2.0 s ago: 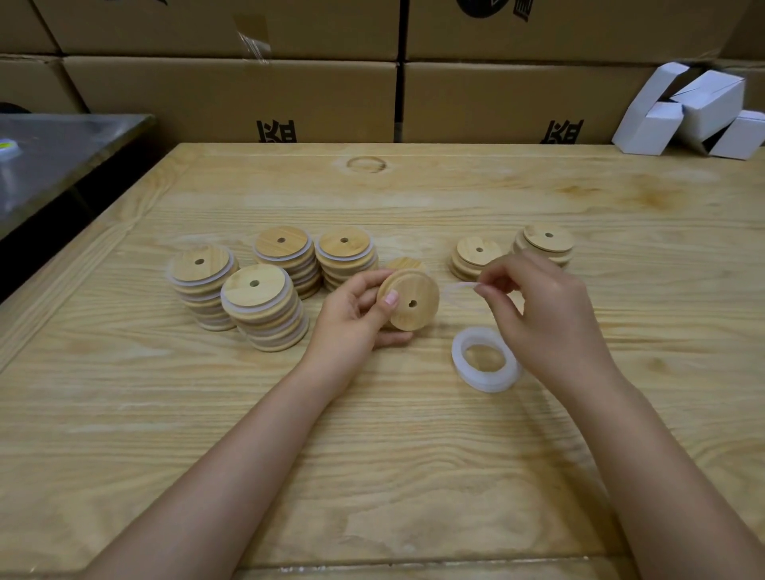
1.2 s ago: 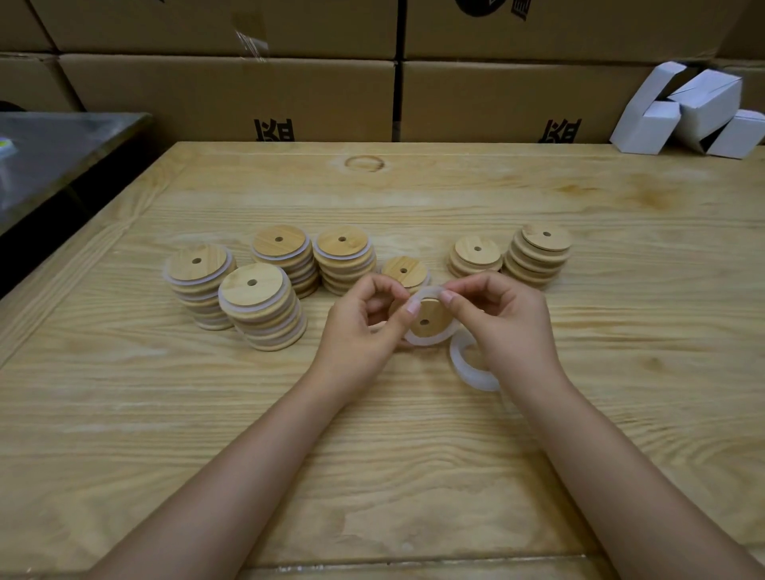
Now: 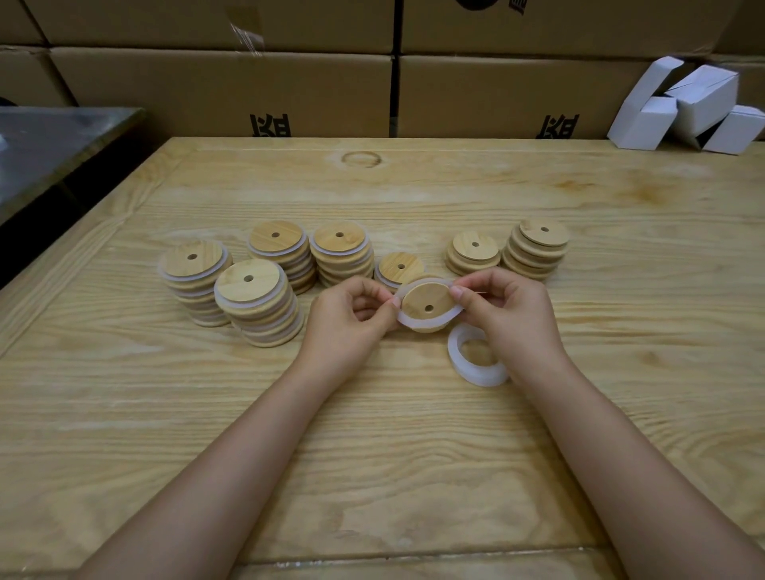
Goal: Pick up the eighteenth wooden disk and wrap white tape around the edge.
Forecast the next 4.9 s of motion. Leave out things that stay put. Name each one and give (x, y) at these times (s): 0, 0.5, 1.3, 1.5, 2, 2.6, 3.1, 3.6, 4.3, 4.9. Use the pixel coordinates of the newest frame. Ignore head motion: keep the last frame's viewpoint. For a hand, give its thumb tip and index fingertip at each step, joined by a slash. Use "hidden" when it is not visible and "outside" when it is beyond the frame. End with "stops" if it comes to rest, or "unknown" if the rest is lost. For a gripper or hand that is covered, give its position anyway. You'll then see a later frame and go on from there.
wooden disk with center hole: (428, 304) (429, 305) (412, 296) (410, 293) (412, 303) (400, 300) (399, 296) (396, 304) (391, 300) (414, 321)
white translucent ring: (429, 304) (430, 306) (413, 298) (413, 294) (412, 303) (404, 301) (402, 297) (399, 304) (394, 301) (414, 320)
left hand: (397, 302)/(393, 304) (402, 313)/(399, 306) (399, 299)/(400, 284) (396, 296)/(397, 280) (409, 304)/(413, 288) (396, 290)/(402, 280) (393, 286)/(402, 275) (402, 304)/(388, 297) (393, 287)/(395, 286) (414, 310)/(419, 299)
right hand: (450, 288)/(453, 290) (451, 289)/(452, 289) (438, 287)/(444, 290) (444, 284)/(446, 286) (438, 288)/(441, 288) (433, 292)/(436, 297) (430, 290)/(430, 285) (421, 295)/(429, 302) (418, 297)/(422, 301) (426, 298)/(428, 295)

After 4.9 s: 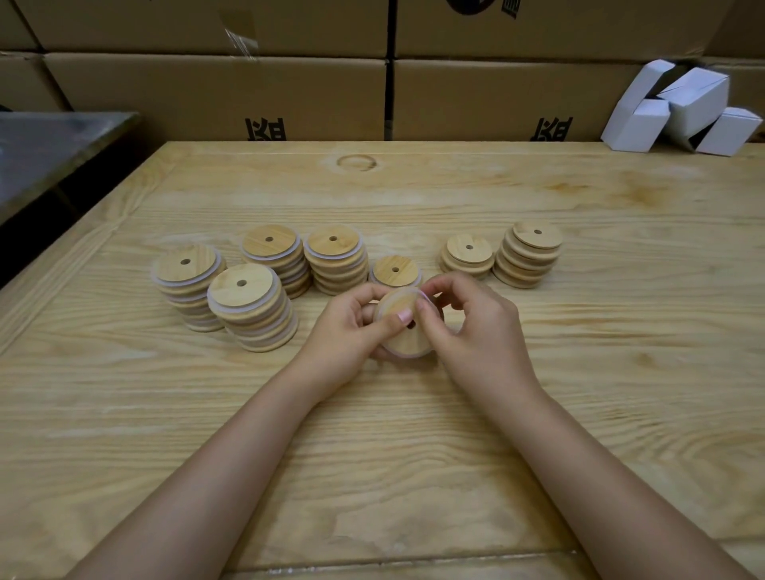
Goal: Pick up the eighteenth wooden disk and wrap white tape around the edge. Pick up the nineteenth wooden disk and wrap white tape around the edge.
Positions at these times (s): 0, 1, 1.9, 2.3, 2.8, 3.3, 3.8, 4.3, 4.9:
wooden disk with center hole: (408, 324) (397, 307) (368, 312) (378, 314) (371, 308) (415, 278) (394, 262) stops
white translucent ring: (408, 323) (398, 306) (368, 312) (379, 314) (371, 308) (413, 280) (392, 266) stops
wooden disk with center hole: (469, 250) (469, 250) (469, 250) (469, 250) (469, 250) (469, 250) (469, 250) (456, 251) (447, 243)
left hand: (408, 313)/(413, 302) (388, 297)/(399, 285) (367, 296)/(395, 295) (379, 293)/(407, 293) (371, 284)/(396, 288) (381, 281)/(388, 265) (359, 281)/(378, 282) (349, 281)/(367, 280) (363, 279)/(378, 281)
right hand: (419, 301)/(421, 298) (429, 290)/(421, 288) (432, 287)/(423, 283) (424, 301)/(413, 293) (410, 313)/(402, 295) (392, 296)/(412, 241) (372, 282)/(393, 246) (449, 255)/(462, 222) (433, 261)/(449, 214)

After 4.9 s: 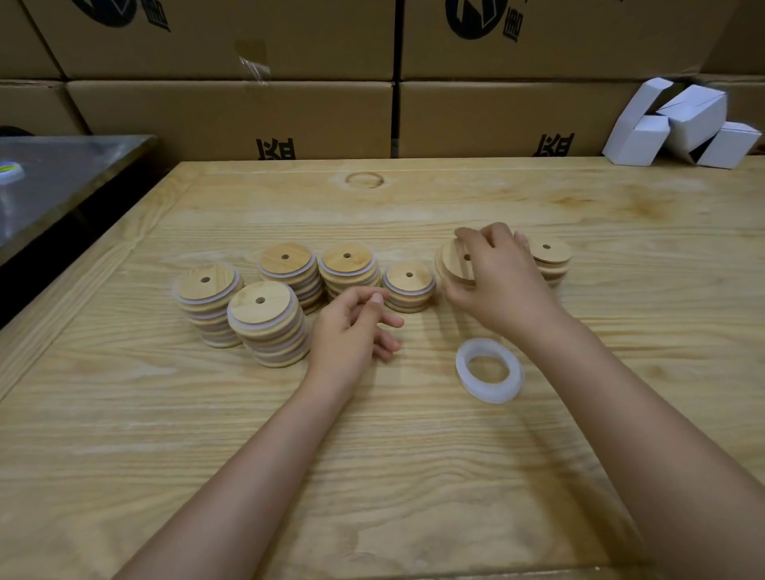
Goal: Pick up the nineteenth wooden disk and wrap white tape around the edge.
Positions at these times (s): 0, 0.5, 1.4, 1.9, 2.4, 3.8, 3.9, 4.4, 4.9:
wooden disk with center hole: (461, 259) (414, 318) (412, 315) (430, 317) (434, 325) stops
white translucent ring: (489, 367) (488, 362) (486, 352) (430, 336) (430, 328) stops
left hand: (377, 295)/(392, 297) (389, 300)/(408, 305) (389, 299)/(404, 296) (409, 315)/(412, 306) (416, 317)/(414, 318) (398, 312)/(400, 318) stops
right hand: (444, 276)/(459, 230) (408, 343)/(412, 293) (490, 318)/(485, 321) (438, 320)/(438, 319) (441, 311)/(440, 309) (447, 309)/(449, 308) (447, 308)/(449, 307) (448, 314)/(449, 311) (453, 311)/(454, 310)

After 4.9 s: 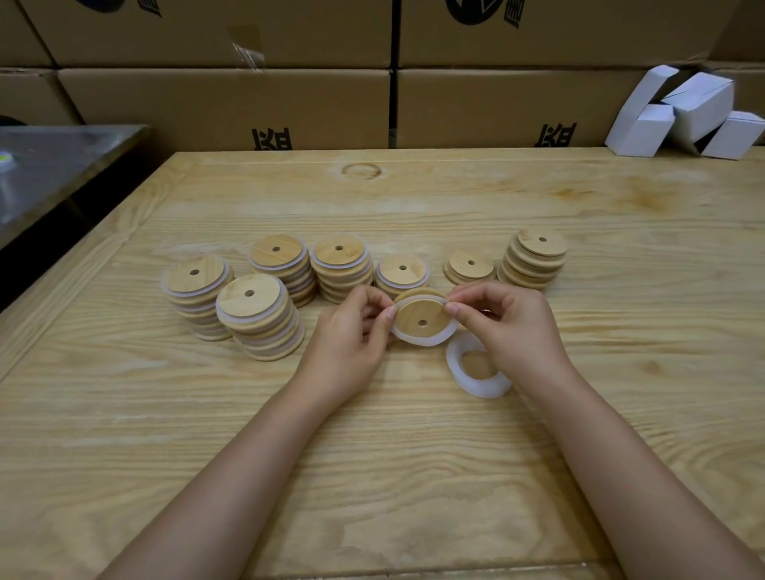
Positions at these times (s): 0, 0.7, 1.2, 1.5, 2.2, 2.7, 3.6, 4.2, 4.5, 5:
wooden disk with center hole: (422, 317) (415, 320) (405, 308) (400, 304) (414, 326) (400, 309) (408, 312) (396, 303) (407, 322) (395, 300)
white translucent ring: (423, 321) (417, 323) (405, 310) (401, 307) (414, 328) (401, 313) (408, 314) (396, 307) (407, 322) (397, 304)
left hand: (391, 308)/(393, 310) (405, 318)/(410, 302) (389, 308)/(396, 294) (383, 303)/(391, 293) (409, 311)/(409, 307) (388, 301)/(394, 288) (400, 307)/(403, 291) (387, 305)/(394, 287) (404, 311)/(408, 297) (389, 304)/(388, 286)
right hand: (446, 305)/(446, 304) (437, 310)/(432, 307) (432, 307)/(435, 307) (429, 306)/(432, 307) (425, 309)/(430, 306) (425, 304)/(427, 305) (434, 308)/(437, 305) (428, 309)/(426, 307) (430, 305)/(431, 302) (425, 307)/(428, 307)

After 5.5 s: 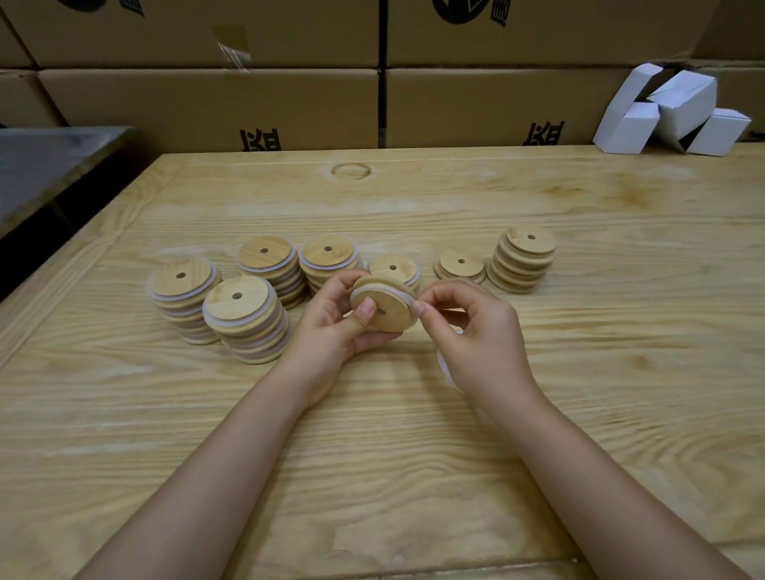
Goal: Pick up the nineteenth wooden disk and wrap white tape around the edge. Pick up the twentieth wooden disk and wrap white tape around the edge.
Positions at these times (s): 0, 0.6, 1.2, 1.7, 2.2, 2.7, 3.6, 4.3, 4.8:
wooden disk with center hole: (384, 304) (390, 316) (394, 319) (415, 282) (398, 259) (388, 262) stops
white translucent ring: (385, 306) (394, 316) (396, 321) (414, 285) (395, 263) (387, 267) stops
wooden disk with center hole: (460, 265) (460, 265) (460, 265) hidden hidden hidden (440, 281) (405, 292) (382, 311)
left hand: (376, 304)/(379, 286) (379, 302)/(398, 294) (383, 297)/(409, 304) (365, 282)/(385, 279) (371, 303)/(389, 295) (370, 303)/(386, 302) (373, 307)/(391, 304) (392, 297)/(404, 290) (390, 307)/(396, 294)
right hand: (416, 304)/(415, 308) (419, 298)/(420, 303) (390, 336)/(400, 291) (394, 305)/(410, 254) (385, 273)/(400, 230) (431, 251)/(437, 243) (434, 289)/(442, 271) (398, 318)/(408, 260) (465, 339)/(439, 309)

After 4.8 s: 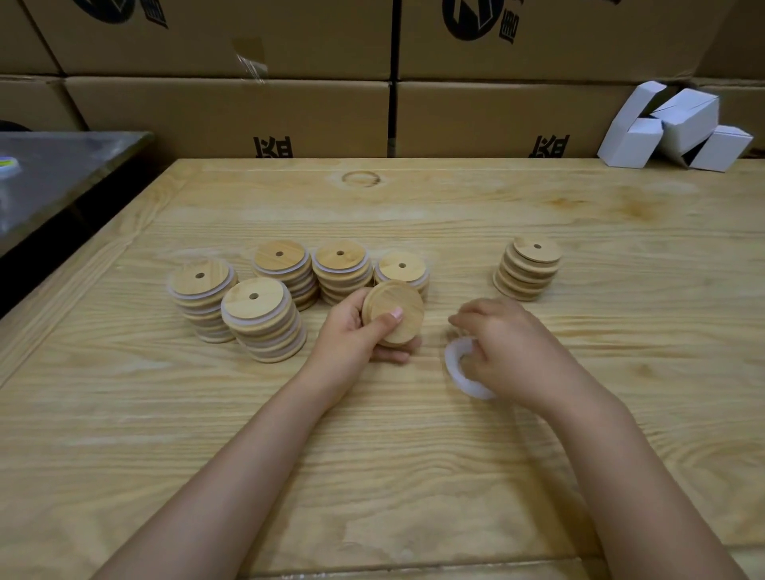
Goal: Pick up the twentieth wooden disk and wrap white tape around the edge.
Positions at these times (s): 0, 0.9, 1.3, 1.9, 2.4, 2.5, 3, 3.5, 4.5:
wooden disk with center hole: (393, 313) (386, 304) (403, 331) (411, 330) (411, 327) (410, 326) (413, 320) (419, 319) (404, 305)
white translucent ring: (473, 367) (439, 337) (404, 339) (410, 332) (412, 328) (411, 329) (415, 323) (420, 322) (405, 306)
left hand: (400, 310)/(406, 298) (384, 295)/(389, 278) (402, 295)/(401, 303) (395, 306)/(391, 310) (392, 304)/(388, 311) (392, 304)/(388, 311) (391, 304)/(389, 310) (398, 311)/(391, 313) (383, 303)/(389, 290)
right hand: (472, 344)/(447, 314) (442, 322)/(448, 322) (411, 319)/(411, 319) (424, 309)/(422, 305) (429, 305)/(430, 304) (428, 304)/(429, 303) (436, 303)/(436, 301) (441, 304)/(440, 304) (434, 304)/(434, 306)

